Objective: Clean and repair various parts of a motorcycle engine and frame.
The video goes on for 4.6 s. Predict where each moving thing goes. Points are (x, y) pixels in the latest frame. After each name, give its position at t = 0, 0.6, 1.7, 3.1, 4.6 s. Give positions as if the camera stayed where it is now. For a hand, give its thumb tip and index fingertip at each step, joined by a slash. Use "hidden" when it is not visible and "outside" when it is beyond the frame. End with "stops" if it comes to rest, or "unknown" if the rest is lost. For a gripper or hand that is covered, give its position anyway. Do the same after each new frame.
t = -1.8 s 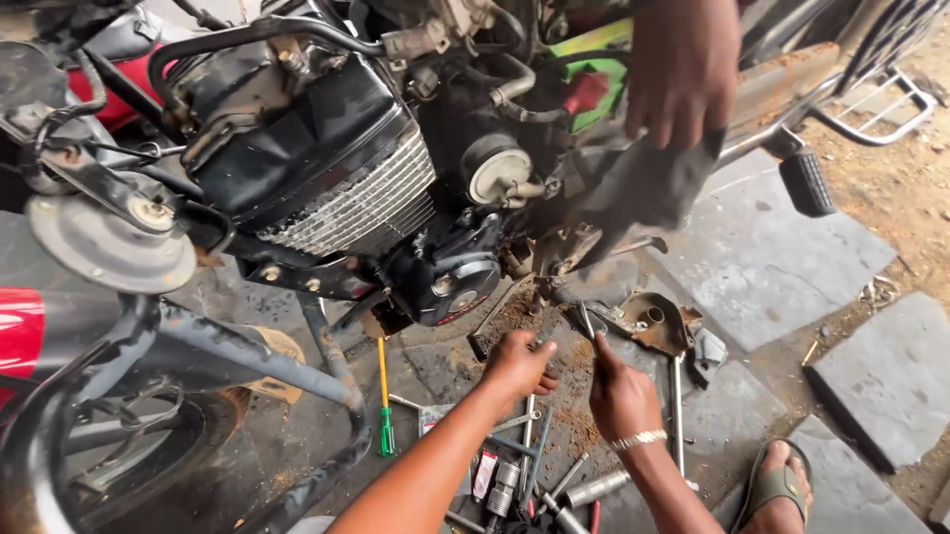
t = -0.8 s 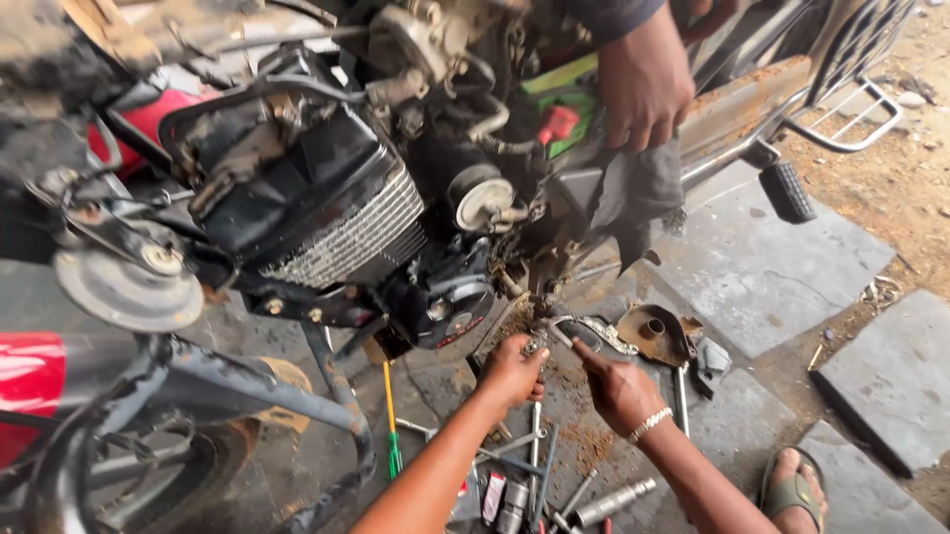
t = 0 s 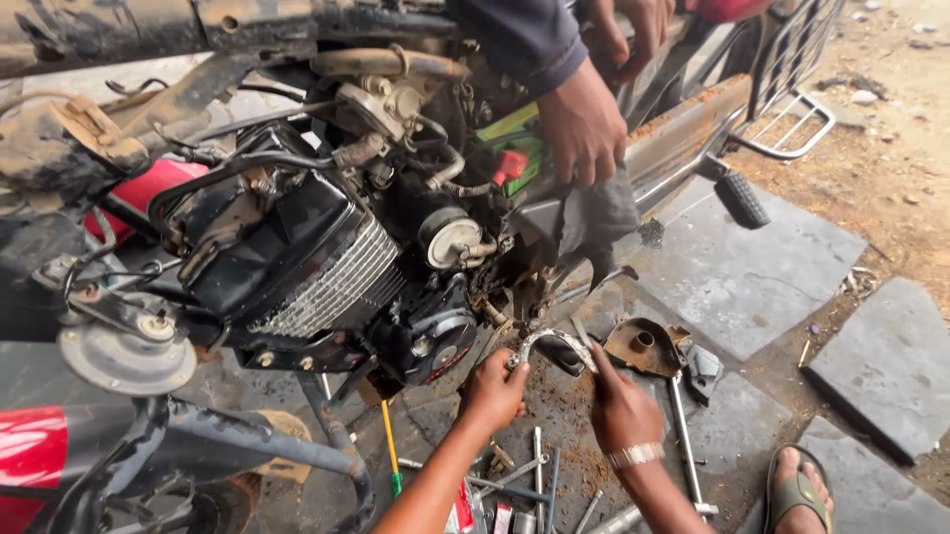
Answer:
curved metal bracket: (552, 335) (558, 342) (556, 372) (552, 416) (569, 359)
dark cloth rag: (597, 220) (597, 220) (586, 386) (589, 408) (629, 365)
thin metal scraper blade: (582, 335) hidden (588, 486) stops
left hand: (529, 365)/(517, 362) (527, 370)/(522, 376) (552, 390)/(540, 401) (505, 414)/(505, 406) (543, 397)/(550, 397)
right hand: (601, 380)/(596, 347) (643, 265)/(673, 230) (582, 377)/(582, 339) (608, 433)/(600, 388) (641, 369)/(619, 326)

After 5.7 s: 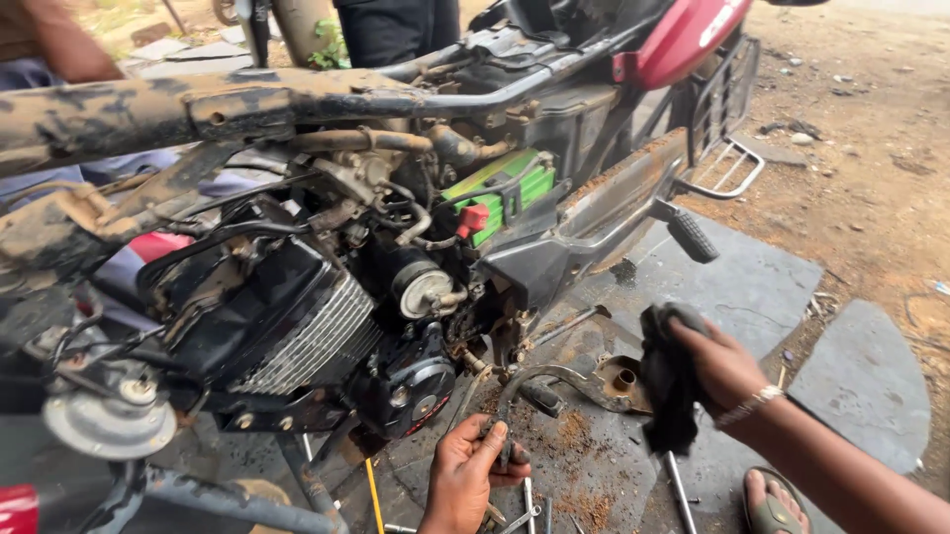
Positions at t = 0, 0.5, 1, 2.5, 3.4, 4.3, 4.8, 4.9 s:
curved metal bracket: (546, 372) (542, 387) (556, 402) (553, 397) (567, 414) (578, 438) (600, 443) (599, 449)
dark cloth rag: (669, 374) (599, 411) (601, 417) (650, 378) (617, 415) (614, 450) (657, 403) (629, 397)
left hand: (499, 422)/(511, 436) (523, 437)/(530, 443) (548, 419)/(534, 425) (532, 420)/(507, 450) (547, 418)/(522, 451) (572, 435)/(549, 472) (569, 449)/(539, 487) (572, 449)/(541, 484)
right hand: (678, 325)/(670, 317) (589, 415)/(575, 375) (599, 434)/(583, 380) (670, 374)/(652, 347) (593, 430)/(580, 390) (582, 457)/(565, 405) (637, 369)/(630, 364) (647, 380)/(619, 350)

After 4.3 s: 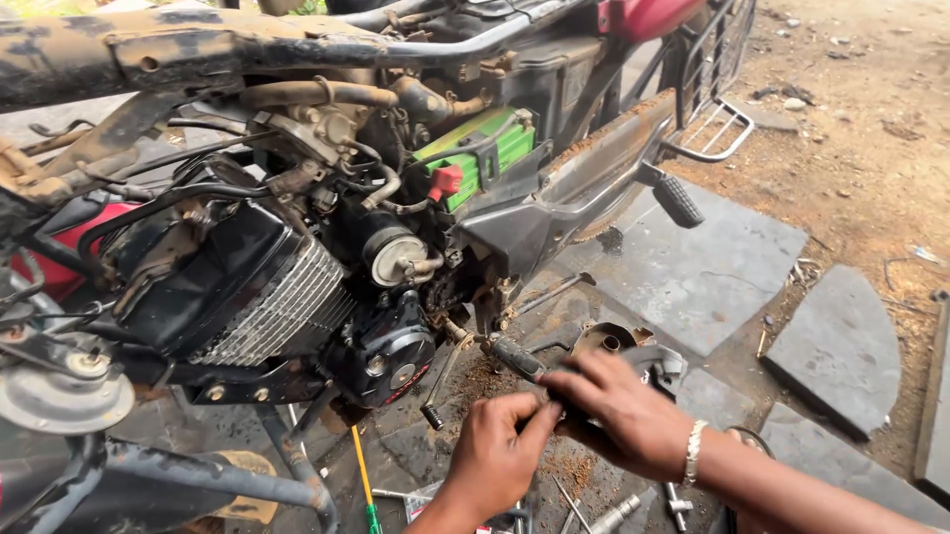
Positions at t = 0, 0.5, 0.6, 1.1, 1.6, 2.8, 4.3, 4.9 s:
curved metal bracket: (558, 406) (580, 411) (579, 417) (544, 383) (507, 347) (561, 482) (549, 433) (513, 363)
dark cloth rag: (594, 418) (640, 371) (611, 365) (597, 425) (639, 361) (592, 384) (597, 378) (539, 419)
left hand: (552, 404)/(528, 440) (548, 418)/(518, 455) (552, 417)/(521, 452) (551, 423)/(533, 456) (461, 370)/(456, 411) (581, 415)/(559, 397) (517, 361)/(527, 363) (523, 362)/(520, 357)
right hand: (561, 425)/(545, 374) (620, 338)/(614, 333) (628, 348)/(602, 318) (592, 450)/(570, 408) (638, 365)/(634, 328) (579, 396)/(568, 348) (584, 365)/(560, 338) (537, 446)/(528, 396)

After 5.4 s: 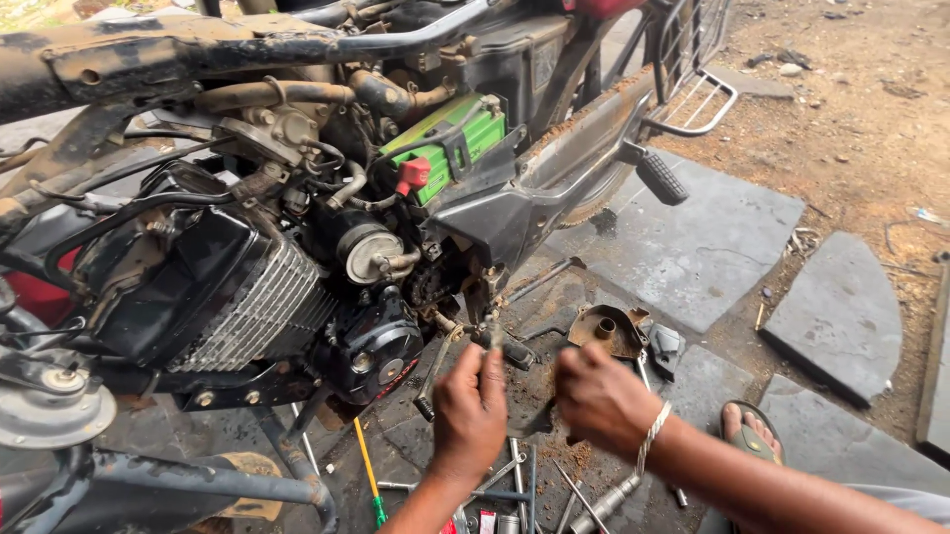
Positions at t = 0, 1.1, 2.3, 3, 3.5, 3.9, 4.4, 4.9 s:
curved metal bracket: (522, 427) (510, 332) (522, 418) (535, 398) (497, 351) (515, 361) (551, 366) (496, 347)
dark cloth rag: (572, 408) (563, 413) (574, 408) (613, 369) (548, 373) (589, 344) (613, 373) (595, 350)
left hand: (495, 351)/(489, 379) (499, 330)/(511, 359) (501, 336)/(503, 370) (497, 328)/(511, 347) (479, 321)/(492, 346) (486, 323)/(491, 363) (527, 376)/(536, 368) (491, 377)/(502, 388)
right hand: (575, 412)/(581, 398) (570, 437)/(568, 386) (578, 422)/(557, 381) (600, 318)/(599, 315) (549, 373)/(549, 321) (585, 340)/(581, 306) (605, 335)/(598, 316) (572, 354)/(584, 319)

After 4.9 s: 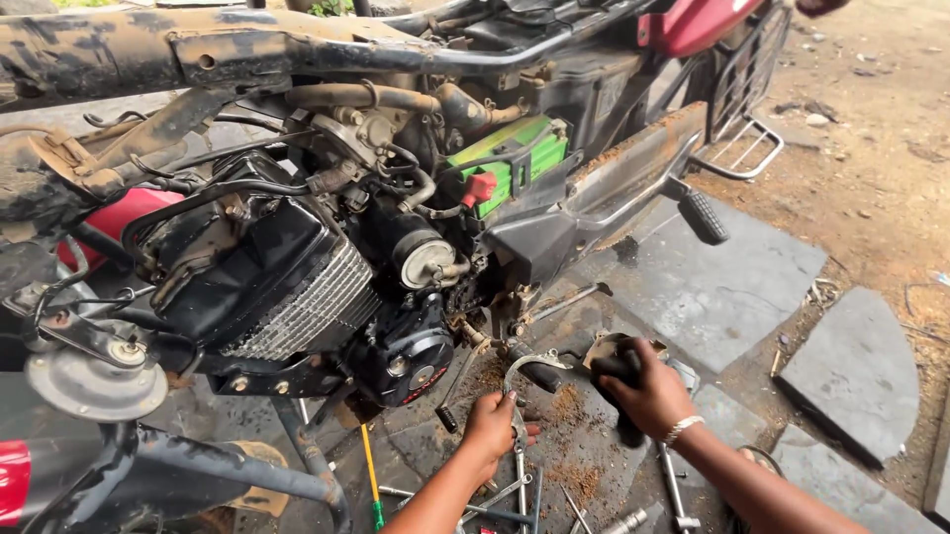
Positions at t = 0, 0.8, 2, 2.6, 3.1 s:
curved metal bracket: (520, 363) (504, 383) (511, 360) stops
dark cloth rag: (625, 380) (510, 356) (666, 380) (591, 347) (543, 350)
right hand: (602, 381)/(616, 347) (522, 353)/(510, 353) (694, 352)/(661, 342) (578, 356)/(585, 330) (532, 348)/(547, 336)

